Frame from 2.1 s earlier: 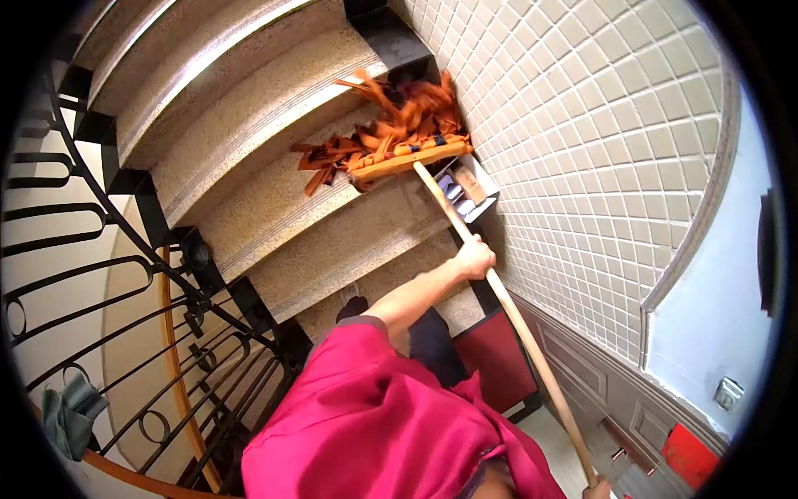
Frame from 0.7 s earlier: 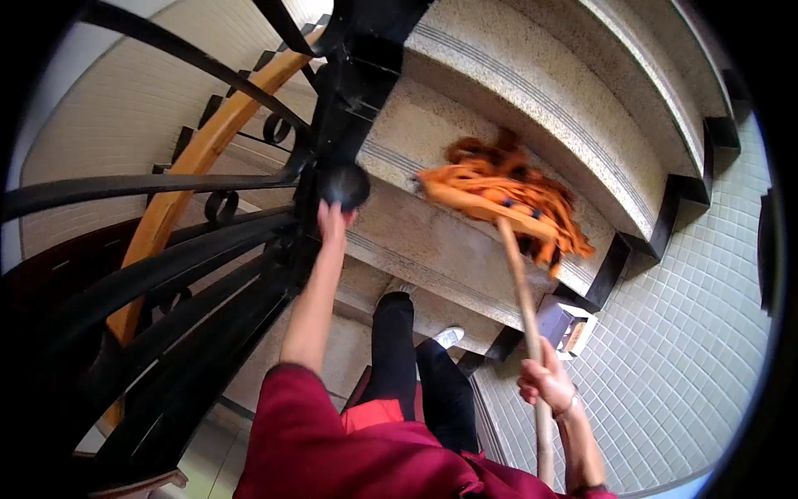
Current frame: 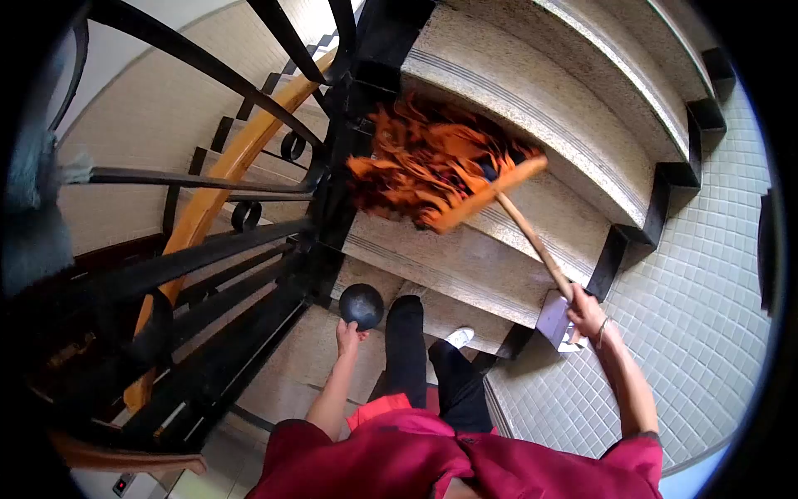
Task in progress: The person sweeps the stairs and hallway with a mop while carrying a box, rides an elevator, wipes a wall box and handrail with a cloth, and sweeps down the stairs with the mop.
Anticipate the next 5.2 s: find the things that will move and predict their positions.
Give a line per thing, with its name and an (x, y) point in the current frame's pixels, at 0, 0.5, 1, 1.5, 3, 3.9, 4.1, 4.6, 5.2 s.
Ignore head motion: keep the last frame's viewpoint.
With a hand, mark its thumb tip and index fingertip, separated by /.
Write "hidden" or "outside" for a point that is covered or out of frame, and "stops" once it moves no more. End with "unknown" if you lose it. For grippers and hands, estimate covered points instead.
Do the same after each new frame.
orange strip mop with wooden handle: (499, 196) (415, 159) (501, 268) (522, 311) (540, 410) (542, 372) (516, 339) (392, 281) (520, 382)
open lavender cardboard box: (565, 321) (565, 321) (565, 321) (565, 321) (555, 321) (343, 369) (323, 346) (318, 343) (329, 352)
round black bowl: (360, 306) (366, 299) (361, 250) (371, 126) hidden (454, 202) (454, 202) hidden hidden
left hand: (355, 323)/(355, 316) (353, 323)/(353, 317) (355, 271)/(352, 259) (382, 146)/(386, 147) (528, 337)/(530, 324) (330, 394)/(326, 384) (314, 373)/(310, 363) stops
right hand: (571, 310)/(570, 293) (507, 239)/(503, 229) (522, 390)/(521, 377) (505, 383)/(504, 375) (505, 458)/(509, 453) (518, 426)/(520, 418) (498, 401)/(503, 396) (414, 348)/(418, 337) (486, 435)/(484, 426)

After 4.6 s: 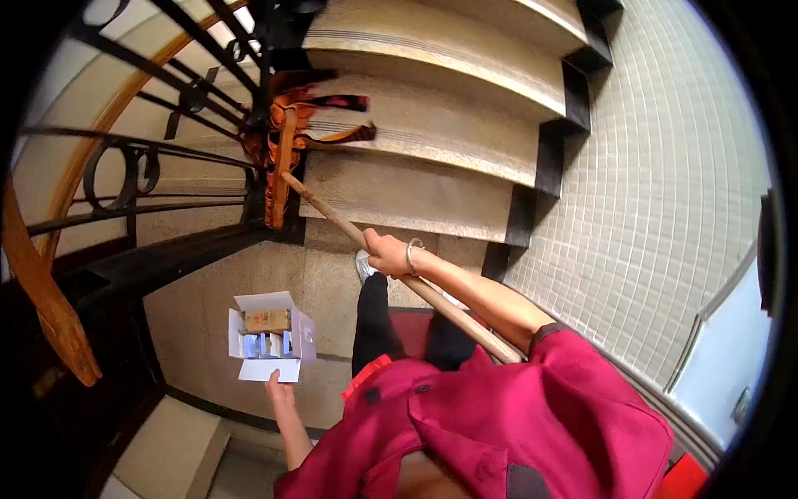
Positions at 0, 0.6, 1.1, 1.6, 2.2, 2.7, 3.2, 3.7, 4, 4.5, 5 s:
orange strip mop with wooden handle: (288, 178) (549, 234) (475, 228) (298, 208) (497, 262) (498, 310) (471, 306) (382, 238) (294, 260) (309, 285) (503, 295)
open lavender cardboard box: (271, 336) (294, 340) (278, 335) (266, 336) (278, 342) (299, 348) (275, 346) (262, 339) (252, 339) (260, 340) (270, 354)
left hand: (277, 369)/(272, 361) (281, 371)/(278, 367) (279, 373)/(275, 367) (268, 371)/(267, 366) (276, 372)/(275, 368) (281, 376)/(278, 372) (268, 376)/(266, 371) (258, 367)/(257, 363) (252, 365)/(252, 360) (253, 360)/(252, 356) (259, 377)/(258, 371)
right hand: (373, 258)/(370, 241) (552, 334)/(543, 324) (499, 305)/(499, 306) (355, 275)/(358, 271) (512, 349)/(512, 343) (499, 370)/(502, 371) (481, 365)/(481, 365) (406, 314)/(407, 312) (335, 323)/(337, 320) (370, 400)/(371, 389) (483, 359)/(484, 365)

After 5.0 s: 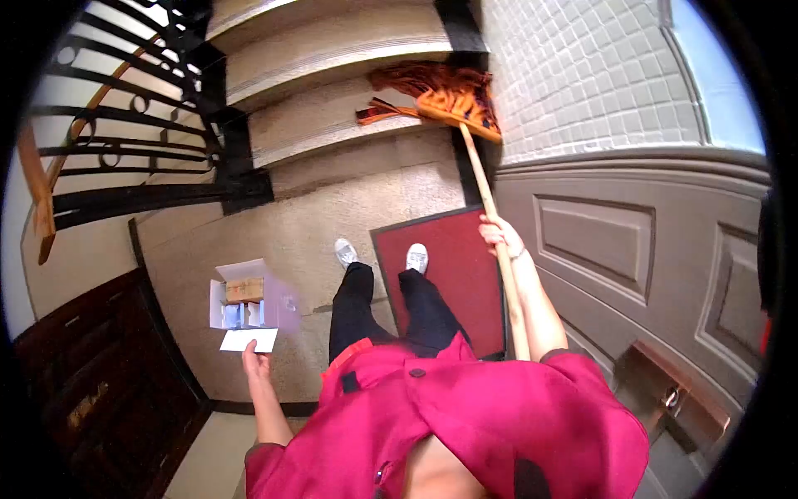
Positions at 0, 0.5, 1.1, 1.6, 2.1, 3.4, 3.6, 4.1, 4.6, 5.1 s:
orange strip mop with wooden handle: (464, 128) (372, 159) (446, 245) (517, 341) (526, 274) (417, 429) (373, 438) (471, 469) (448, 470) (352, 494)
open lavender cardboard box: (252, 303) (253, 305) (240, 275) (366, 205) (491, 121) (458, 255) (473, 290) (504, 287) (480, 329) (458, 432)
left hand: (253, 339)/(252, 335) (250, 337)/(250, 332) (231, 312)/(229, 300) (336, 239)/(334, 222) (477, 125)/(477, 117) (437, 239)/(438, 233) (454, 272)/(455, 266) (491, 272)/(492, 264) (470, 323)/(470, 314) (453, 429)/(453, 422)
right hand: (489, 217)/(492, 223) (401, 260)/(409, 259) (429, 359)/(428, 357) (467, 413)/(465, 418) (478, 368)/(476, 371) (314, 433)/(314, 430) (299, 439)/(298, 435) (382, 488)/(384, 481) (388, 465)/(389, 462) (305, 486)/(307, 483)

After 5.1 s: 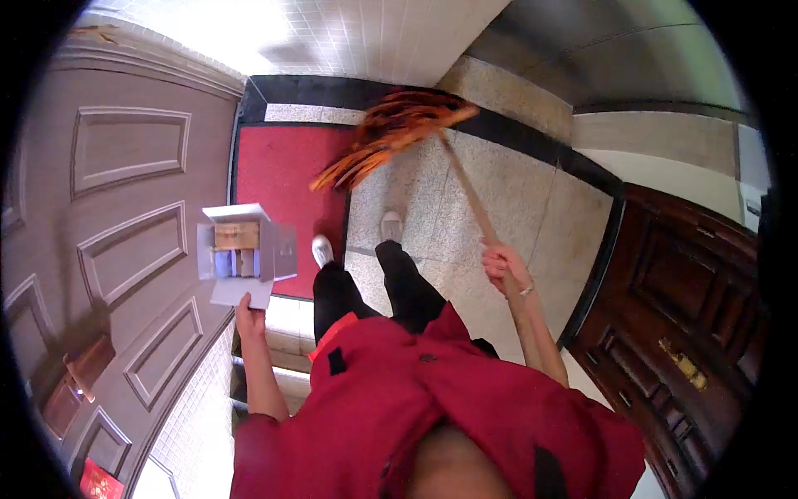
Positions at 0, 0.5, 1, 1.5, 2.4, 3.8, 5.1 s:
orange strip mop with wooden handle: (441, 135) (504, 195) (415, 117) (262, 148) (236, 197) (638, 265) (671, 369)
open lavender cardboard box: (244, 253) (258, 252) (260, 273) (302, 299) (310, 310) (355, 261) (549, 325)
left hand: (247, 294)/(250, 290) (256, 285)/(256, 280) (273, 302)/(270, 300) (322, 311)/(320, 311) (328, 327)/(329, 323) (329, 315)/(326, 300) (499, 398)/(495, 379)
right hand: (493, 247)/(488, 243) (529, 280)/(526, 284) (471, 168)/(463, 168) (326, 146)/(334, 141) (316, 205)/(319, 200) (598, 340)/(596, 347) unknown

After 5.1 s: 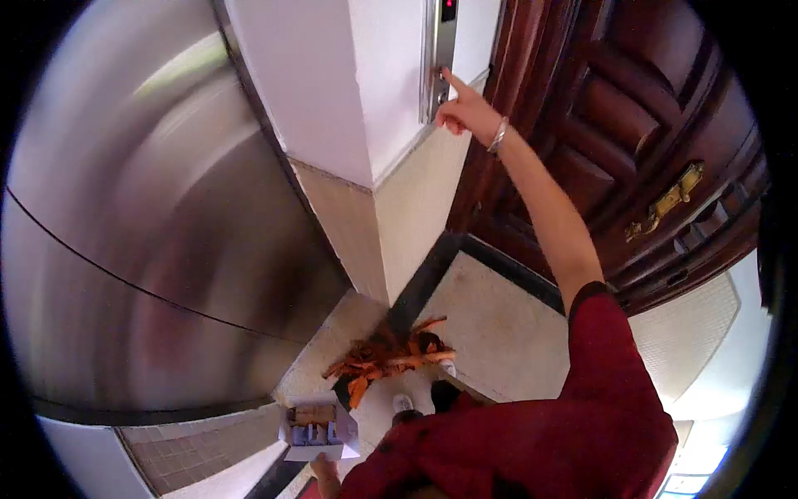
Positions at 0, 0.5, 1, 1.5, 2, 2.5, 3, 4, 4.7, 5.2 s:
orange strip mop with wooden handle: (418, 364) (418, 364) (402, 360) (353, 351) (526, 385) (652, 396) (620, 318) (635, 324) (677, 353) (616, 302)
open lavender cardboard box: (318, 430) (319, 421) (332, 458) (328, 463) (378, 450) (490, 368) (459, 365) (501, 368) (528, 374) (492, 418)
left hand: (331, 458)/(325, 454) (326, 456)/(324, 451) (339, 485)/(333, 480) (334, 490)/(327, 485) (367, 473)/(369, 471) (474, 399)/(470, 394) (450, 400)/(446, 391) (494, 399)/(492, 395) (531, 406)/(523, 403) (501, 437)/(490, 437)
right hand: (443, 108)/(446, 73) (475, 316)/(467, 312) (461, 403)/(464, 402) (405, 399)/(412, 401) (540, 459)/(541, 456) (639, 436)/(639, 439) (620, 377)/(617, 374) (647, 388)/(645, 387) (681, 394)/(680, 396) (649, 335)/(643, 337)

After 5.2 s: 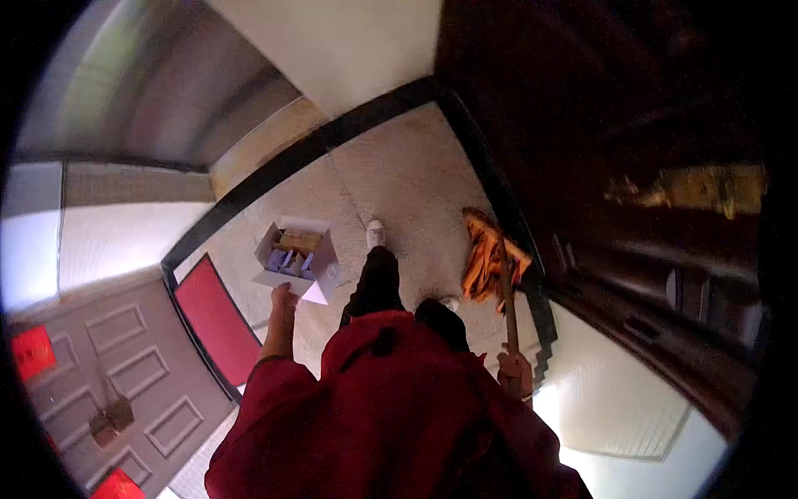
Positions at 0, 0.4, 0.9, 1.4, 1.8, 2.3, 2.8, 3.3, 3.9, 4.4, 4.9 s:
orange strip mop with wooden handle: (503, 252) (406, 123) (299, 180) (306, 201) (296, 229) (311, 303) (324, 349) (345, 321) (346, 351) (360, 321) (392, 337)
open lavender cardboard box: (297, 258) (292, 272) (320, 319) (319, 299) (364, 310) (404, 293) (403, 291) (399, 281) (402, 281) (399, 282) (403, 274)
left hand: (287, 282)/(285, 276) (300, 301)/(297, 297) (329, 337)/(328, 338) (341, 304)/(338, 310) (376, 301)/(379, 306) (406, 277)/(413, 281) (402, 274)/(408, 276) (397, 266)/(403, 268) (401, 266)/(406, 267) (396, 267)/(401, 268) (391, 263)/(397, 261)
right hand: (514, 353)/(506, 344) (462, 191)/(453, 189) (360, 196)/(364, 193) (369, 161)/(368, 160) (310, 192)/(308, 189) (305, 264)/(306, 264) (305, 298)/(304, 300) (312, 267)/(313, 270) (331, 297)/(331, 299) (317, 277)/(318, 279) (351, 315)/(351, 317)

